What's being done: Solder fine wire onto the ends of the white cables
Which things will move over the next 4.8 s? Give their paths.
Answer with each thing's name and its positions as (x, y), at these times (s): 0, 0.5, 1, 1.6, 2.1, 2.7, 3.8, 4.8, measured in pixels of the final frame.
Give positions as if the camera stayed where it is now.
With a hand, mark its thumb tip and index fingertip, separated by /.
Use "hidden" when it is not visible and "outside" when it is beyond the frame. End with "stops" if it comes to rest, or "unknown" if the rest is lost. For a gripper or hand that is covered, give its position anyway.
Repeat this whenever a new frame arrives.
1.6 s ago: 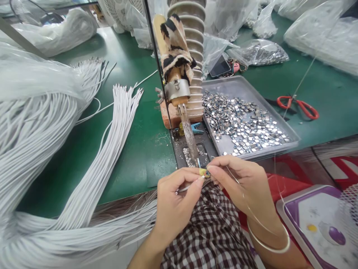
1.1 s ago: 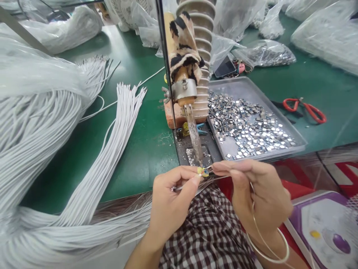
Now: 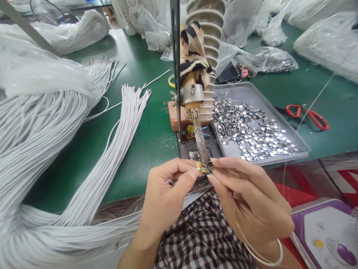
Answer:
thin solder wire: (234, 208) (240, 203) (247, 213) (256, 225) (267, 226) (259, 182) (262, 213) (236, 208)
few white cables: (179, 182) (184, 192) (193, 202) (207, 212) (207, 207) (204, 204) (186, 191) (181, 187)
small metal piece: (205, 170) (209, 177) hidden hidden hidden hidden hidden hidden
small metal piece: hidden hidden hidden hidden hidden (242, 148) (211, 177) (208, 173)
left hand: (194, 170)/(201, 181) (200, 181)/(206, 193) (198, 199)/(203, 189) (214, 205)/(215, 220) (212, 204)/(215, 210) (209, 200)/(219, 204) (200, 184)/(203, 196) (195, 178)/(198, 190)
right hand: (214, 177)/(212, 177) (221, 175)/(215, 174) unknown

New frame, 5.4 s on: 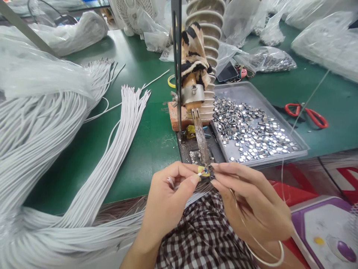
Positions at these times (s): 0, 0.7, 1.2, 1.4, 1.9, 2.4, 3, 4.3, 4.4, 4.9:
thin solder wire: (237, 205) (267, 224) (282, 224) (286, 228) (290, 214) (259, 195) (258, 202) (252, 208) (253, 209) (247, 214)
few white cables: (180, 185) (226, 209) (215, 206) (210, 200) (211, 200) (198, 189) (195, 192) (185, 187) stops
small metal piece: hidden hidden hidden hidden hidden hidden (216, 177) (210, 173) stops
left hand: (196, 174)/(198, 185) (223, 204)/(238, 198) (224, 203)/(225, 213) (219, 195)/(219, 207) (223, 195)/(220, 203) (208, 183)/(214, 189) (204, 184)/(210, 195) (197, 179)/(201, 191) stops
right hand: (217, 181)/(215, 177) (233, 202)/(236, 210) (233, 196)/(235, 212) (228, 194)/(228, 209) (229, 182)/(234, 201) (244, 140)/(238, 146) (221, 172)/(219, 179) (229, 181)/(233, 181) (229, 181)/(233, 181) (221, 183)/(225, 184)

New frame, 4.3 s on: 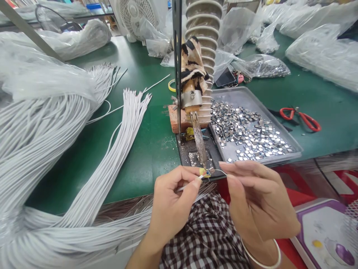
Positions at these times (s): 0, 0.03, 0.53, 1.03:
thin solder wire: (247, 205) (248, 206) (242, 211) (239, 209)
few white cables: (185, 187) (185, 187) (183, 187) (196, 171)
left hand: (196, 179)/(199, 190) (196, 179)/(200, 189) (194, 179)/(198, 190) (193, 172)/(195, 181)
right hand: (226, 181)/(229, 180) (226, 181)/(229, 180) (218, 183)/(222, 183) (216, 176)/(218, 179)

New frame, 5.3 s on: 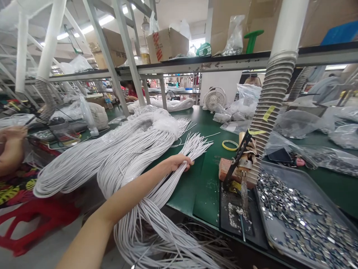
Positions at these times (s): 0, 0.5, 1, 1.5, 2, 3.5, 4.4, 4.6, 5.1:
bunch of red-tipped white cables: hidden (191, 121) (193, 236) (205, 231) (210, 243) (206, 217) (217, 220) (217, 215) (219, 208)
small metal piece: hidden hidden hidden hidden hidden (268, 221) (250, 227) (244, 229) (245, 221)

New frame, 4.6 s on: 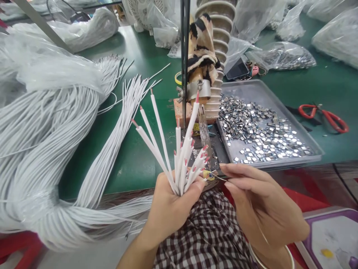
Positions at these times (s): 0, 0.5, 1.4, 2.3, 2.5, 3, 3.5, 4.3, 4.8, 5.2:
thin solder wire: (255, 215) (251, 216) (244, 206) (256, 215) (252, 213) (244, 208) (256, 223) (283, 255) (289, 257) (272, 197)
bunch of red-tipped white cables: (180, 176) (179, 171) (176, 166) (177, 165) (179, 167) (180, 170) (189, 183) (192, 213) (188, 217) (180, 208)
left hand: (200, 179)/(203, 189) (199, 173)/(200, 186) (198, 173)/(202, 184) (197, 173)/(201, 184) (198, 175)/(202, 186) (198, 175)/(202, 186) (208, 188)/(211, 199) (204, 201)/(214, 209) (203, 204)/(210, 216) (207, 202)/(209, 207)
right hand: (226, 183)/(228, 182) (224, 180)/(223, 176) (221, 179)/(219, 178) (233, 178)/(229, 177) (231, 178)/(224, 176) (225, 184)/(223, 180) unknown

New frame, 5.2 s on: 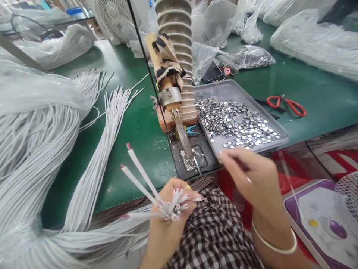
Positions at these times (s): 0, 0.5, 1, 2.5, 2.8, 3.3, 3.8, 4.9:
thin solder wire: (249, 181) (237, 181) (236, 194) (222, 201) (224, 201) (220, 200) (233, 200) (266, 207)
bunch of red-tipped white cables: (171, 208) (172, 192) (179, 189) (169, 174) (168, 176) (162, 168) (171, 179) (179, 207)
small metal piece: (219, 156) (206, 175) hidden (196, 165) (195, 166) (194, 163) (199, 170) hidden
left hand: (194, 197)/(198, 202) (191, 184)/(196, 191) (192, 183)/(198, 197) (188, 169)/(192, 179) (187, 171)/(190, 181) (183, 168)/(187, 178) (189, 175)/(193, 182) (199, 198)/(197, 208)
right hand: (219, 158)/(217, 165) (211, 164)/(208, 171) (203, 172)/(198, 178) (205, 172)/(202, 170) (206, 178)/(203, 175) (203, 173)/(199, 171) (210, 168)/(204, 171) (206, 190)/(208, 206)

